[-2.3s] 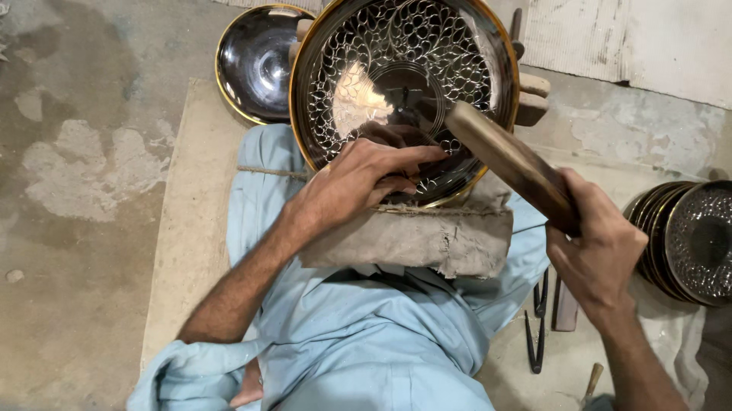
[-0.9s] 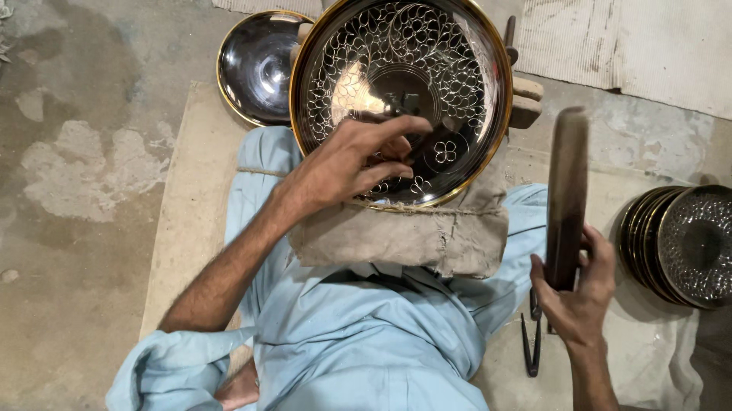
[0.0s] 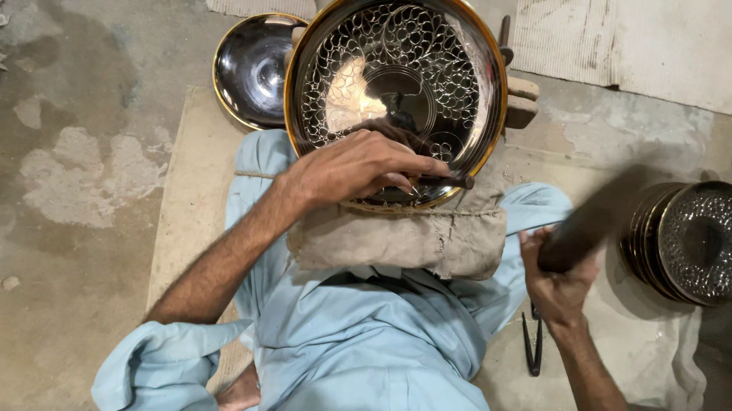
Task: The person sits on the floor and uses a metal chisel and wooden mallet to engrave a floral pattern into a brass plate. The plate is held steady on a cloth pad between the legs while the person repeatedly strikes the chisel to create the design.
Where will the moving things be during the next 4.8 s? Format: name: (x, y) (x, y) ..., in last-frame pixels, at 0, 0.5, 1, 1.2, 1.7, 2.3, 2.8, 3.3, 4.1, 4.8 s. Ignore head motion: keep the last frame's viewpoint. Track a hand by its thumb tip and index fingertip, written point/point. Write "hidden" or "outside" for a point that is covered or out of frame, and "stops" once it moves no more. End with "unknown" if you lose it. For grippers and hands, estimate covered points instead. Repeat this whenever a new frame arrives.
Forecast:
wooden mallet stick: (595, 219) (589, 162) (499, 78) (461, 96) (438, 49) (406, 39) (439, 49) (491, 60) (496, 155) (497, 188)
dark metal chisel: (440, 180) (426, 166) (392, 135) (388, 130) (362, 132) (362, 131) (368, 127) (393, 132) (417, 159) (420, 170)
left hand: (406, 183)/(455, 163) (395, 184)/(433, 149) (385, 164)/(390, 117) (374, 164)/(380, 117) (375, 159)/(351, 121) (380, 159)/(358, 122) (381, 158)/(363, 115) (388, 164)/(387, 119) (400, 182)/(431, 138) (394, 185)/(432, 152)
right hand: (535, 230)/(550, 229) (528, 213)/(557, 193) (561, 160)/(567, 95) (554, 145)/(537, 94) (516, 113)/(504, 39) (506, 103)/(480, 33) (517, 112)/(509, 55) (528, 144)/(525, 84) (547, 207)/(545, 172) (526, 228)/(530, 209)

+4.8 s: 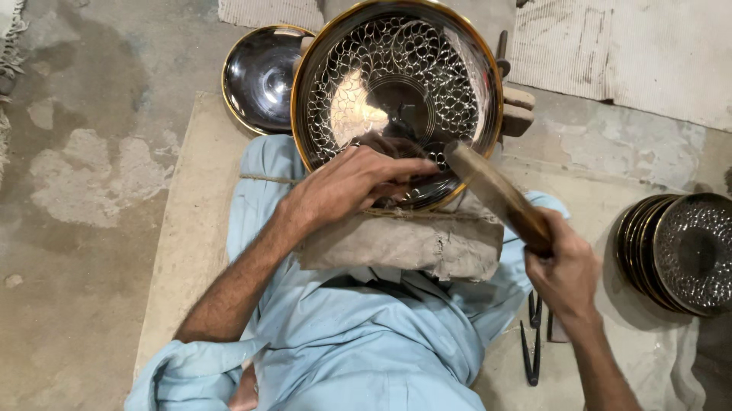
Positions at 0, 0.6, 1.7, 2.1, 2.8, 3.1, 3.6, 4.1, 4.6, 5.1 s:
wooden mallet stick: (501, 199) (545, 182) (592, 139) (477, 115) (440, 71) (411, 62) (413, 93) (444, 92) (476, 105) (557, 93)
dark metal chisel: (426, 179) (430, 154) (410, 152) (400, 140) (362, 138) (358, 141) (363, 146) (374, 139) (403, 141) (412, 151)
left hand: (399, 194)/(438, 162) (407, 175)/(436, 134) (393, 177)/(421, 135) (391, 167)/(396, 123) (383, 160)/(360, 124) (380, 162)/(356, 131) (384, 164)/(360, 128) (386, 163)/(368, 124) (395, 170)/(398, 125) (398, 174)/(415, 132)
right hand: (529, 239)/(534, 220) (528, 239)/(556, 205) (554, 193)/(572, 169) (566, 159)/(547, 110) (543, 121)/(518, 51) (537, 96)/(496, 18) (531, 88)/(478, 32) (566, 103)/(520, 59) (579, 135)/(558, 90) (561, 175)/(576, 133)

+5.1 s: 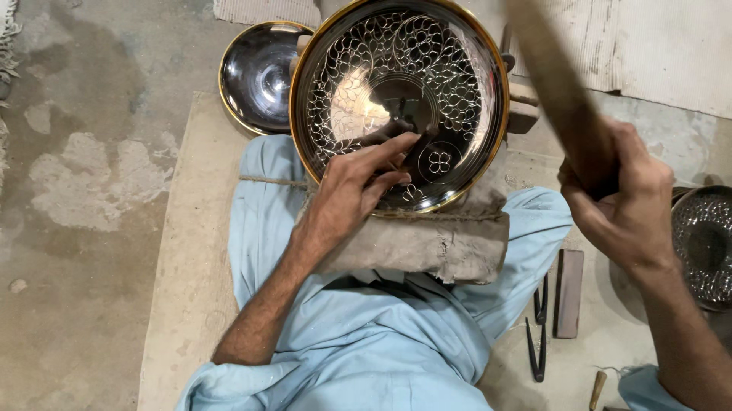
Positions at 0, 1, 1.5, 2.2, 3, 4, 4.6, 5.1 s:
wooden mallet stick: (560, 91) (563, 154) (558, 176) (541, 146) (517, 151) (458, 45) (439, 91) (385, 70)
dark metal chisel: (414, 153) (425, 155) (429, 164) (439, 163) (428, 158) (366, 138) (364, 137) (356, 145)
left hand: (400, 176)/(417, 133) (408, 180)/(428, 134) (403, 190)/(429, 149) (413, 179)/(449, 151) (394, 169)/(434, 141) (380, 163)/(359, 125) (383, 161)/(358, 121) (382, 157)/(355, 139)
right hand: (565, 174)/(580, 132) (548, 195)/(554, 160) (541, 212)/(548, 178) (549, 207)/(576, 167) (556, 184)/(564, 166) (540, 98)/(505, 19) (578, 98)/(505, 47) (526, 81)/(474, 10)

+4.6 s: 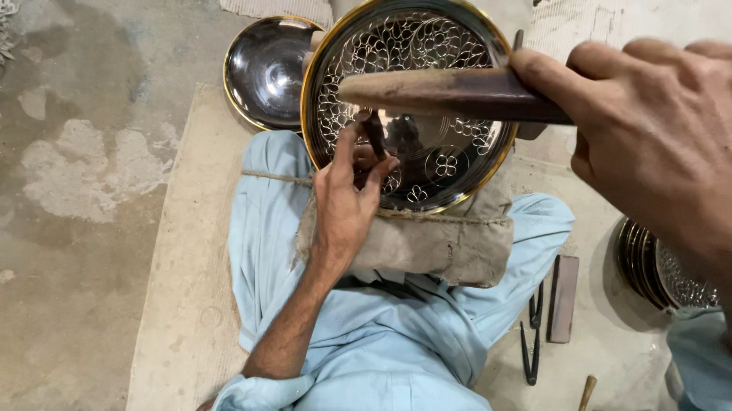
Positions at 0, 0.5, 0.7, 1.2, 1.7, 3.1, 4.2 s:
wooden mallet stick: (457, 94) (411, 71) (437, 112) (437, 87) (483, 91) (554, 97) (554, 130)
dark metal chisel: (374, 136) (367, 144) (375, 153) (377, 135) (398, 133) (426, 130) (432, 140)
left hand: (392, 162)/(369, 120) (393, 158)/(366, 138) (394, 158)/(373, 138) (399, 155)/(381, 125) (404, 160)/(388, 111) (417, 154)/(435, 111) (405, 161)/(439, 120)
right hand: (599, 109)/(530, 53) (554, 90)/(514, 15) (560, 93)/(488, 57) (559, 97)/(495, 57) (577, 117)/(539, 77) (574, 177)/(604, 121) (583, 167)/(597, 139)

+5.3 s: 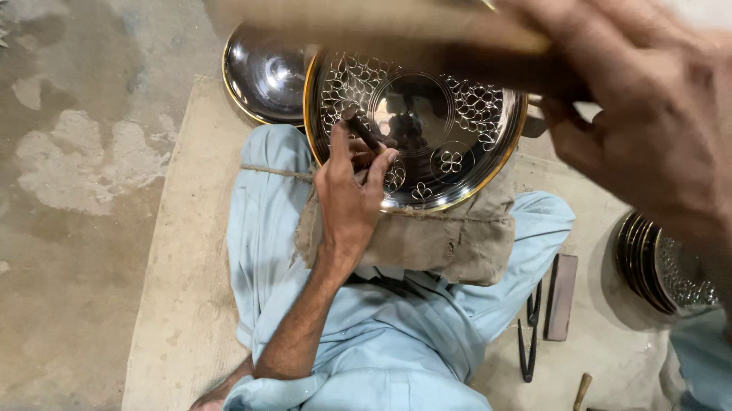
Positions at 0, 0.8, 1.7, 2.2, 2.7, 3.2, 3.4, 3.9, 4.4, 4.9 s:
wooden mallet stick: (417, 34) (425, 76) (457, 25) (461, 29) (492, 26) (540, 30) (504, 30) (595, 117) (569, 188) (566, 193)
dark metal chisel: (364, 132) (359, 137) (373, 130) (380, 125) (386, 122) (391, 120) (395, 123) (440, 127) (457, 158) (454, 144)
left hand: (392, 149)/(365, 124) (387, 150)/(360, 133) (395, 146)/(381, 130) (399, 148)/(382, 118) (405, 147)/(386, 109) (405, 151)/(384, 107) (405, 153)/(386, 107) (424, 153)/(448, 107) (424, 169)/(469, 144) (413, 158)/(463, 131)
right hand: (546, 84)/(505, 11) (559, 72)/(503, 18) (618, 72)/outside (577, 84)/(534, 4) (587, 86)/(556, 12) (593, 87)/outside (593, 98)/(576, 26) (583, 195)/(635, 151) (547, 222)/(571, 180) (548, 217)/(563, 190)

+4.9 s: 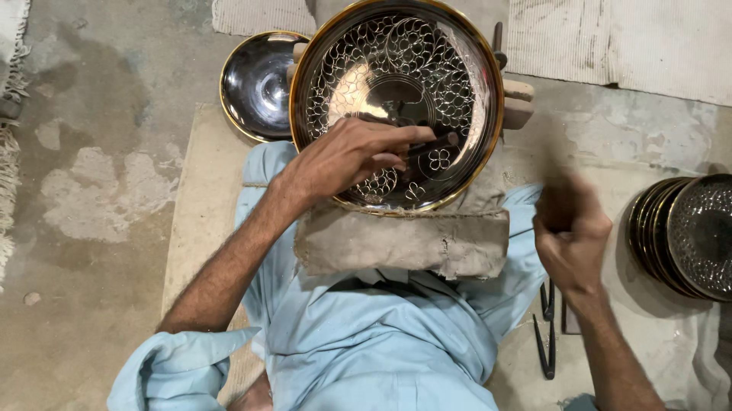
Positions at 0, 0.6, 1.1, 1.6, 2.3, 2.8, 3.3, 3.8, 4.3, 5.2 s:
wooden mallet stick: (555, 183) (555, 182) (531, 161) (513, 177) (582, 200) (523, 174) (508, 177) (518, 178) (525, 184) (539, 160)
dark metal chisel: (430, 144) (429, 142) (425, 140) (431, 150) (436, 170) (426, 144) (425, 152) (425, 154) (405, 146) (401, 143)
left hand: (394, 161)/(435, 130) (403, 166)/(436, 127) (398, 164)/(432, 122) (403, 170)/(440, 137) (408, 164)/(446, 155) (400, 169)/(431, 130) (396, 168)/(435, 142) (397, 174)/(430, 145) (382, 174)/(410, 129) (376, 172)/(400, 129)
right hand: (540, 209)/(551, 180) (534, 205)/(543, 181) (554, 198)/(568, 166) (544, 225)/(551, 189) (530, 215)/(558, 197) (543, 216)/(556, 182) (545, 220)/(544, 185) (553, 213)/(558, 188) (542, 232)/(554, 195) (519, 204)/(526, 176)

